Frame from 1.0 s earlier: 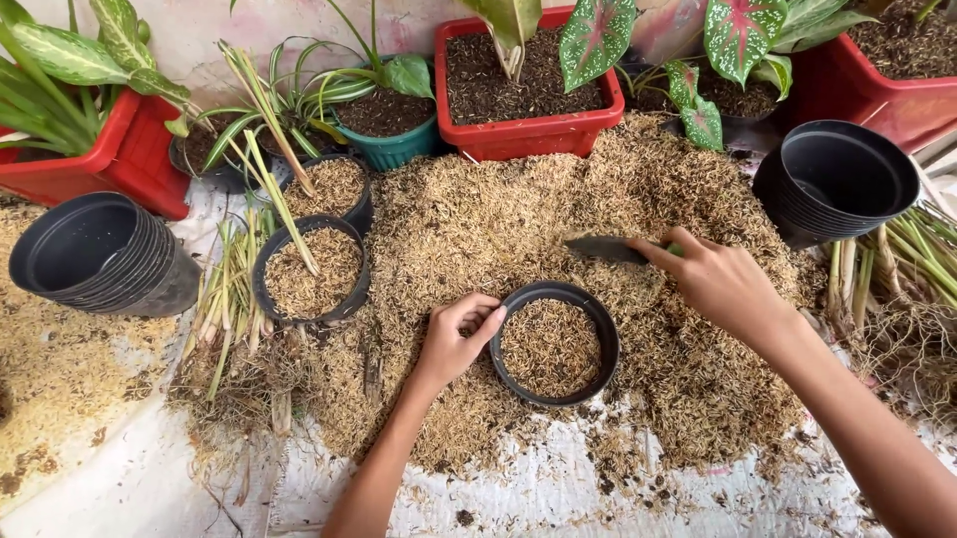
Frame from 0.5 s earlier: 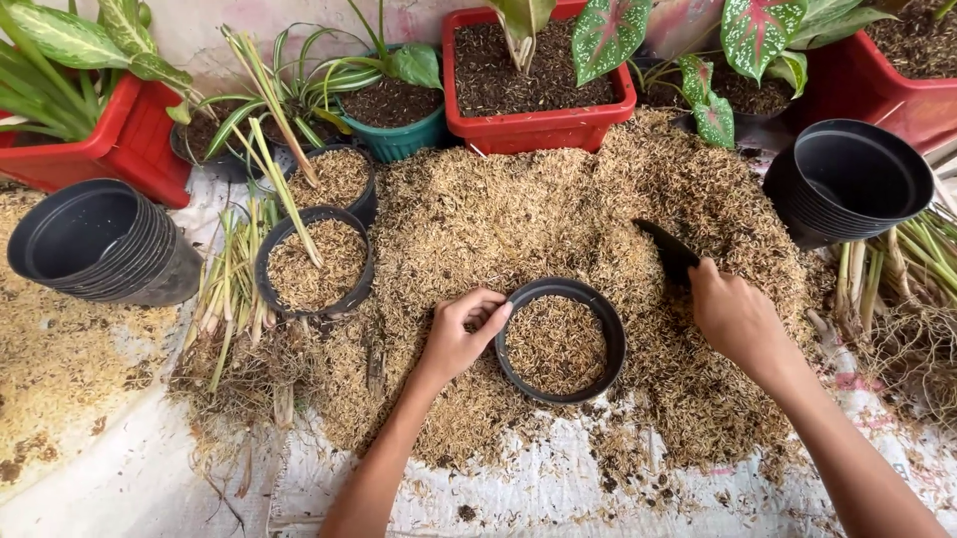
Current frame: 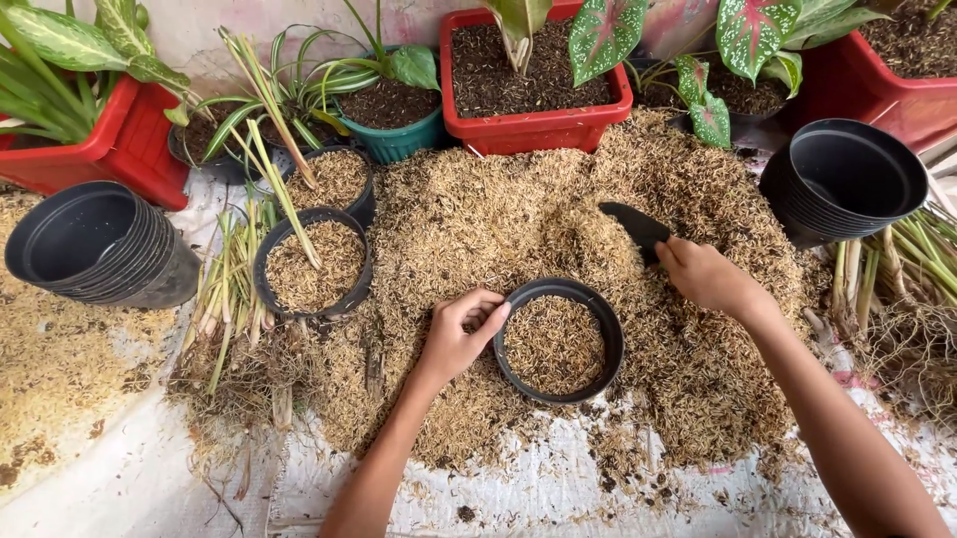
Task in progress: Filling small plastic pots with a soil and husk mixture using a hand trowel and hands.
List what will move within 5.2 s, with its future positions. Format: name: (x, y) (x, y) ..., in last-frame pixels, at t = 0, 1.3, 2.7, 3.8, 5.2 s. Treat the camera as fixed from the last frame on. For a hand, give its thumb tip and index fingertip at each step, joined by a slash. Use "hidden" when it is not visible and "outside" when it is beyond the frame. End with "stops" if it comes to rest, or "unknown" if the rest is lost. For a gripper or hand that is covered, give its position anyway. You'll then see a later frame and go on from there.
black hand trowel with green handle: (661, 245) (687, 277) stops
left hand: (507, 311)/(508, 304) (507, 314)/(508, 306) (552, 404)/(545, 364) (553, 404)/(547, 366) (543, 405)/(555, 357)
right hand: (658, 256)/(662, 272) (801, 292)/(794, 276) (565, 403)/(573, 363) (560, 411)/(568, 367) (567, 414)/(554, 362)

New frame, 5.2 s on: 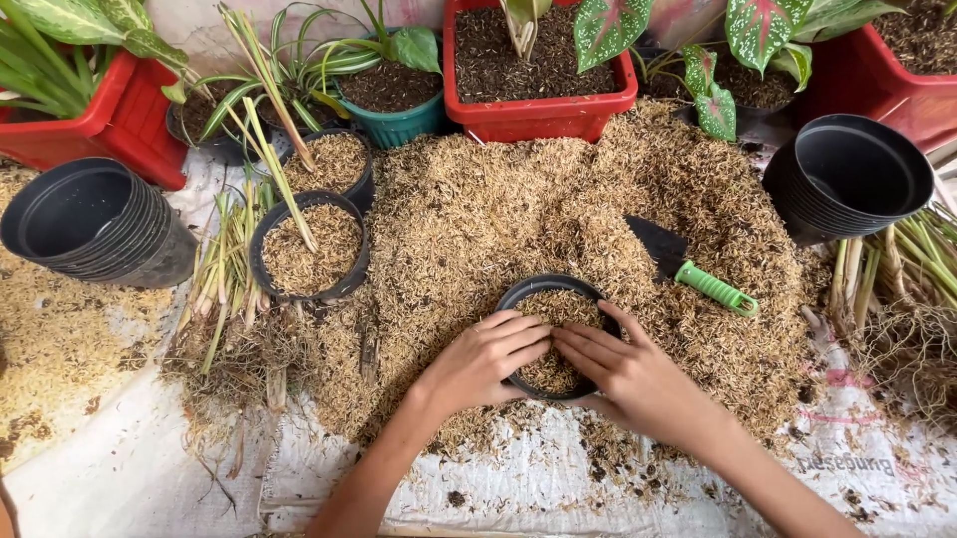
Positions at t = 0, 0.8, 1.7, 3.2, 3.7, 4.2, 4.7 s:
left hand: (537, 395)/(551, 347) (551, 399)/(546, 351) (544, 392)/(550, 358) (549, 395)/(542, 355) (552, 399)/(547, 366) (553, 398)/(548, 360) (543, 393)/(547, 357)
right hand: (561, 404)/(550, 351) (534, 398)/(547, 343) (550, 411)/(551, 349) (569, 432)/(561, 355) (551, 344)/(558, 350) (557, 345)/(585, 256) (578, 447)/(552, 360)

